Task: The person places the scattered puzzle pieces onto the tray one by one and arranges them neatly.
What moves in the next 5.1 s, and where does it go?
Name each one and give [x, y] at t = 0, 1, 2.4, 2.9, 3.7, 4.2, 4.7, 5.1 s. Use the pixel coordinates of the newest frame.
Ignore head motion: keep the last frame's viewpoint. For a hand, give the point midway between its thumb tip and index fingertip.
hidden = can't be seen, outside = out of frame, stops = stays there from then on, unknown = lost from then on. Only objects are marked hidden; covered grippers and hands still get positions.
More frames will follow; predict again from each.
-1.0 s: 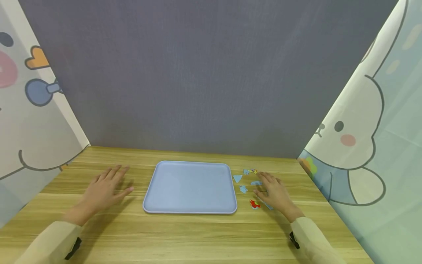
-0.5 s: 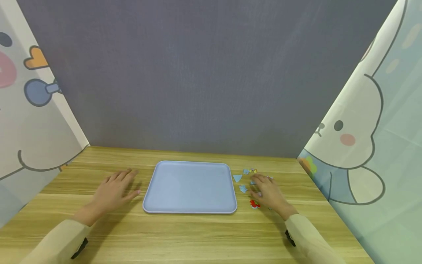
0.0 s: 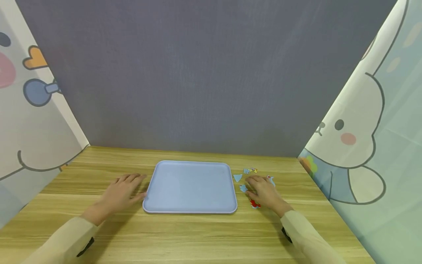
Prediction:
small light blue puzzle piece: [243, 188] [243, 188] [244, 187] [241, 183] [228, 182] [215, 181] [202, 180] [196, 178]
left hand: [141, 188] [149, 194] stops
right hand: [246, 189] [242, 193] [242, 192] [241, 188] [226, 186] [212, 186] [199, 185] [192, 182]

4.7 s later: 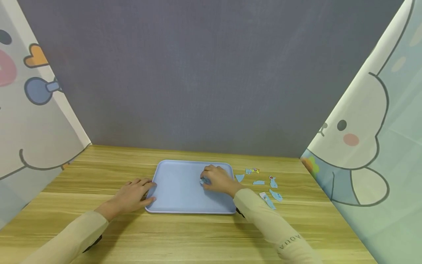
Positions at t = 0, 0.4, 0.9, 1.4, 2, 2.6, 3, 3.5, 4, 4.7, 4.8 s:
small light blue puzzle piece: [204, 180] [198, 178] [189, 176] [182, 174] [175, 172] [171, 171] stops
right hand: [200, 185] [193, 182] [185, 180] [178, 179] [171, 176] [167, 175] [166, 174] [168, 175] [175, 176] [188, 179] [190, 179]

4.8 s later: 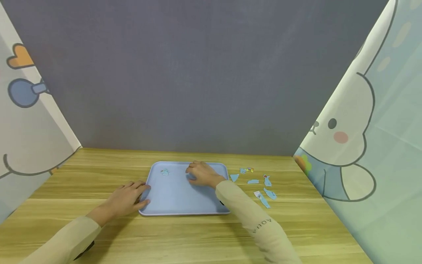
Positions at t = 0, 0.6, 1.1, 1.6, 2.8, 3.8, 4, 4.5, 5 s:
right hand: [185, 180] [198, 181] [212, 181] [226, 178] [233, 182] stops

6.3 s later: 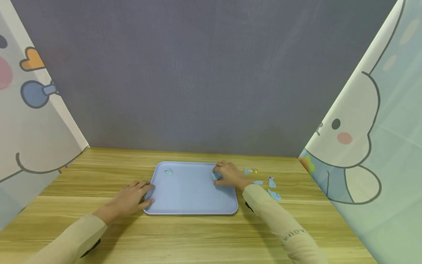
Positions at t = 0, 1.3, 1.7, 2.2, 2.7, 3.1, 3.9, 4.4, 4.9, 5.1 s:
triangular light blue puzzle piece: [217, 175] [192, 172] [188, 172] [186, 170] stops
right hand: [212, 180] [186, 178] [183, 178] [180, 176] [179, 175] [179, 175] [182, 176] [192, 176] [204, 175] [209, 175]

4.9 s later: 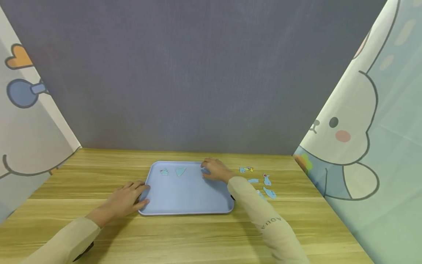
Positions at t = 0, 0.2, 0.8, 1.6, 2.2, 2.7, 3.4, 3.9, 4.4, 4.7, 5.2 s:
right hand: [200, 174] [205, 174] [224, 170] [242, 171] [246, 172] [247, 173] [248, 174] [248, 174] [250, 175] [250, 174] [244, 173]

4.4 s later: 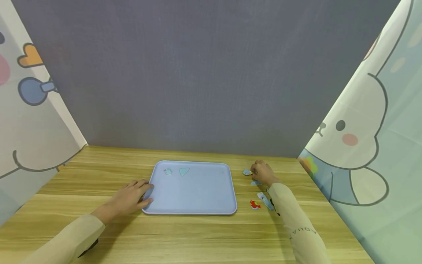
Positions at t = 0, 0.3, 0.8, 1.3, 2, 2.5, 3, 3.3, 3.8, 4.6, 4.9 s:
blue and yellow puzzle piece: [249, 172] [249, 172] [244, 171] [235, 171] [223, 173] [213, 173] [207, 170] [205, 170] [202, 172] stops
right hand: [253, 177] [253, 176] [248, 174] [239, 174] [228, 176] [216, 175] [209, 172] [207, 172] [205, 174] stops

